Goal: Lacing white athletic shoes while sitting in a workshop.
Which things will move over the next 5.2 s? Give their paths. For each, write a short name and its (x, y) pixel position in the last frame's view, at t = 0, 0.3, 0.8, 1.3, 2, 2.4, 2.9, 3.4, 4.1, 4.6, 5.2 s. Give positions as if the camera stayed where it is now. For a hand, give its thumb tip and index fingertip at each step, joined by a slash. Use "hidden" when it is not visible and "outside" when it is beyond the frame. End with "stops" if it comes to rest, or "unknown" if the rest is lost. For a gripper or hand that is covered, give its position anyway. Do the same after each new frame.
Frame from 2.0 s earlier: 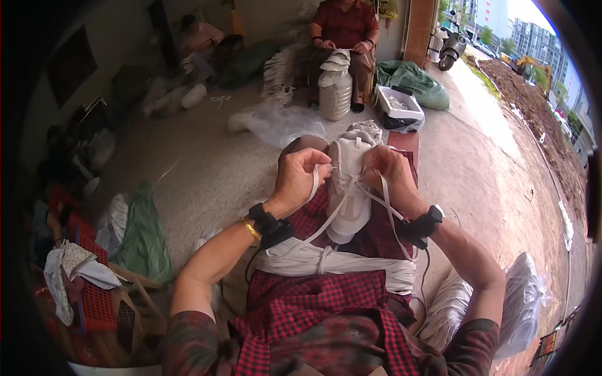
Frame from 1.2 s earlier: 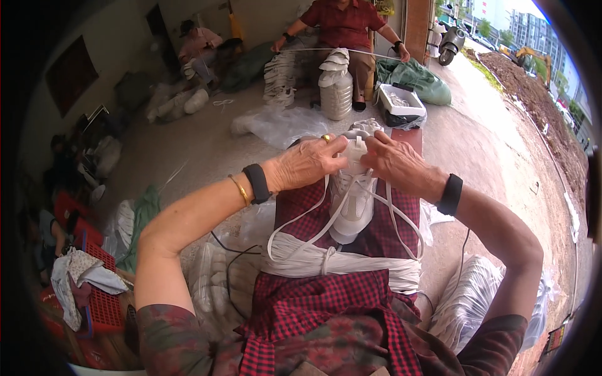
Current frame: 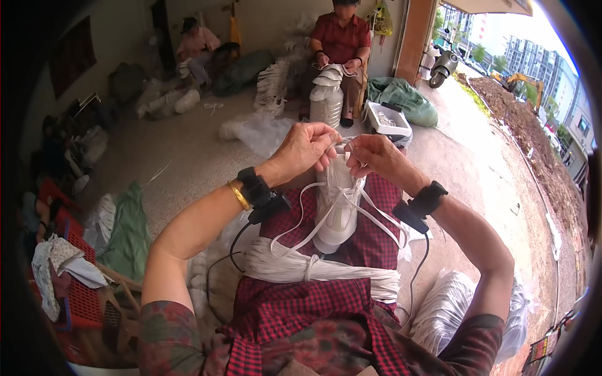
left hand: (335, 138)/(340, 140) (325, 161)/(331, 161) (313, 171)/(324, 169) (316, 177)/(323, 176) (318, 181)/(324, 179) (317, 178)/(320, 179) (317, 185)/(320, 185) (331, 180)/(334, 174) (331, 181)/(327, 177) (333, 176)/(338, 171) (338, 174)/(332, 167)
right hand: (353, 147)/(346, 151) (359, 166)/(354, 166) (359, 179)/(361, 180) (360, 176)/(362, 166) (350, 169)/(344, 162) (343, 169)/(341, 159) (342, 173)/(341, 167) (304, 142)/(310, 133) (344, 183)/(345, 154) (352, 180)/(351, 157) (353, 178)/(346, 160)

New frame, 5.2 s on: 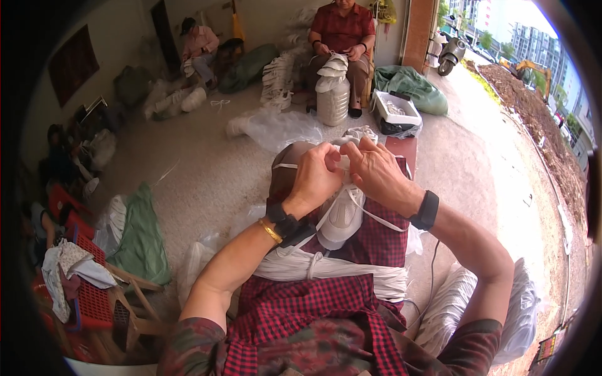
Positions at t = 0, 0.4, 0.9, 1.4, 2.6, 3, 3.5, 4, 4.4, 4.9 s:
white flat shoelace: (347, 190) (347, 188) (347, 187) (349, 188) (352, 180) (354, 175) (348, 175) stops
left hand: (342, 168)/(336, 161) (343, 166)/(332, 161) (345, 165)/(332, 161) (346, 165)/(337, 159) (316, 167)/(311, 182) (329, 175)/(328, 167) (304, 158)/(296, 159) (236, 126)/(230, 130) (216, 125)/(211, 129) (289, 160)/(292, 146)
right hand: (359, 171)/(350, 153) (353, 168)/(346, 158) (352, 167)/(345, 156) (352, 167)/(343, 158) (423, 151)/(425, 153) (503, 164)/(505, 167) (392, 180)/(371, 157) (385, 203)/(373, 195) (380, 189)/(375, 178) (385, 171)/(384, 169)

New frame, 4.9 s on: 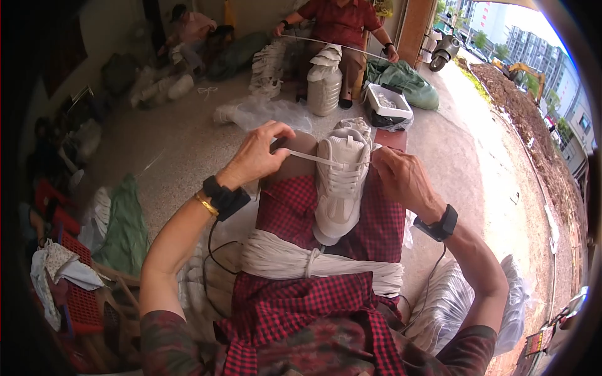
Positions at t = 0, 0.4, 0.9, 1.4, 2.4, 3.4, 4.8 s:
white athletic shoe: (340, 186) (339, 185) (343, 189) (352, 198) (338, 187) (344, 190) (336, 189)
white flat shoelace: (341, 167) (342, 167) (347, 170) (355, 178) (339, 173) (347, 181) (337, 182)
left hand: (283, 150)/(286, 136) (302, 154)/(306, 148) (122, 129)/(124, 122) (100, 135)/(101, 119) (318, 162)/(318, 159) (328, 157)/(333, 148) (339, 139)/(329, 145)
right hand: (383, 165)/(382, 163) (388, 163)/(389, 162) (509, 163)/(509, 160) (553, 193)/(555, 182) (365, 173)/(371, 165) (370, 169)/(364, 157) (357, 167)/(362, 166)

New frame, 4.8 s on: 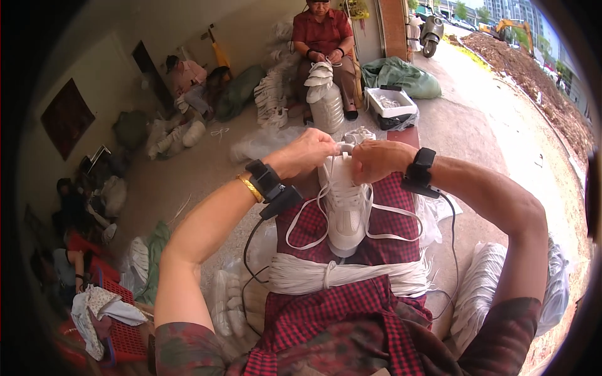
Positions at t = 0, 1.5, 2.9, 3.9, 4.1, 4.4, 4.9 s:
white flat shoelace: (346, 195) (347, 185) (343, 185) (347, 186) (342, 185) (353, 175) (351, 173)
left hand: (338, 155)/(331, 162) (356, 28)/(367, 37) (250, 12)/(259, 15) outside outside (202, 55)/(207, 56) (219, 168)/(216, 155)
right hand: (360, 177)/(366, 175) outside (368, 181)/(366, 175) (365, 162)/(362, 158) (339, 150)/(343, 155) (423, 105)/(412, 112) (453, 145)/(453, 128)

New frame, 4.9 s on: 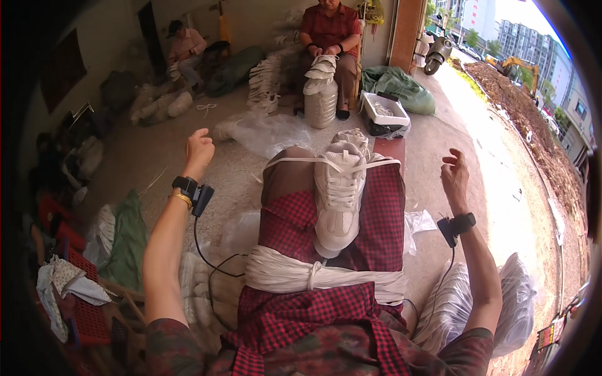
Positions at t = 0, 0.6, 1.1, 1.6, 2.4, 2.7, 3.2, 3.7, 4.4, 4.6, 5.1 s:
left hand: (206, 145)/(206, 129) (264, 157)/(271, 149) (121, 131)/(121, 122) (287, 152)/(291, 147) (315, 171)/(316, 169) (317, 174)/(317, 170) (323, 171)/(322, 169) (320, 170)/(326, 168) (351, 134)/(350, 141) (374, 57)/(372, 64) (377, 19)/(376, 26)
right hand: (447, 166)/(450, 150) (424, 176)/(423, 171) (529, 168)/(529, 168) (378, 176)/(375, 175) (360, 177)/(361, 168) (365, 180)/(362, 169) (365, 178)/(358, 166) (365, 173)/(359, 173) (356, 131)/(362, 142) (387, 43)/(383, 54) (377, 59)/(377, 45)

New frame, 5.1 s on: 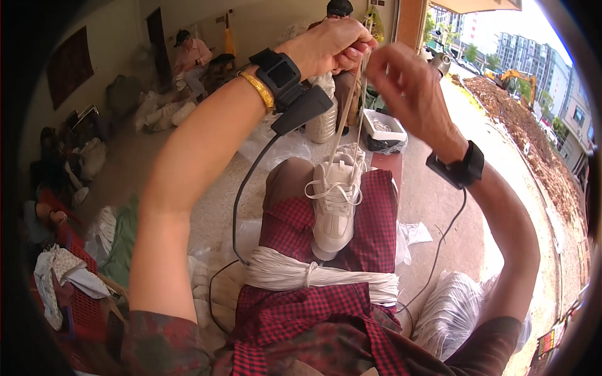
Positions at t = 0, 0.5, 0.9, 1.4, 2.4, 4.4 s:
left hand: (372, 39)/(371, 45) (247, 116)/(252, 121) (299, 172)/(304, 151) (244, 165)/(246, 156) (255, 142)/(256, 137) (328, 174)/(333, 171)
right hand: (371, 75)/(371, 63) (402, 176)/(402, 173) (442, 171)/(442, 168) (420, 170)/(415, 165) (356, 177)/(355, 169) (359, 179)/(364, 175)

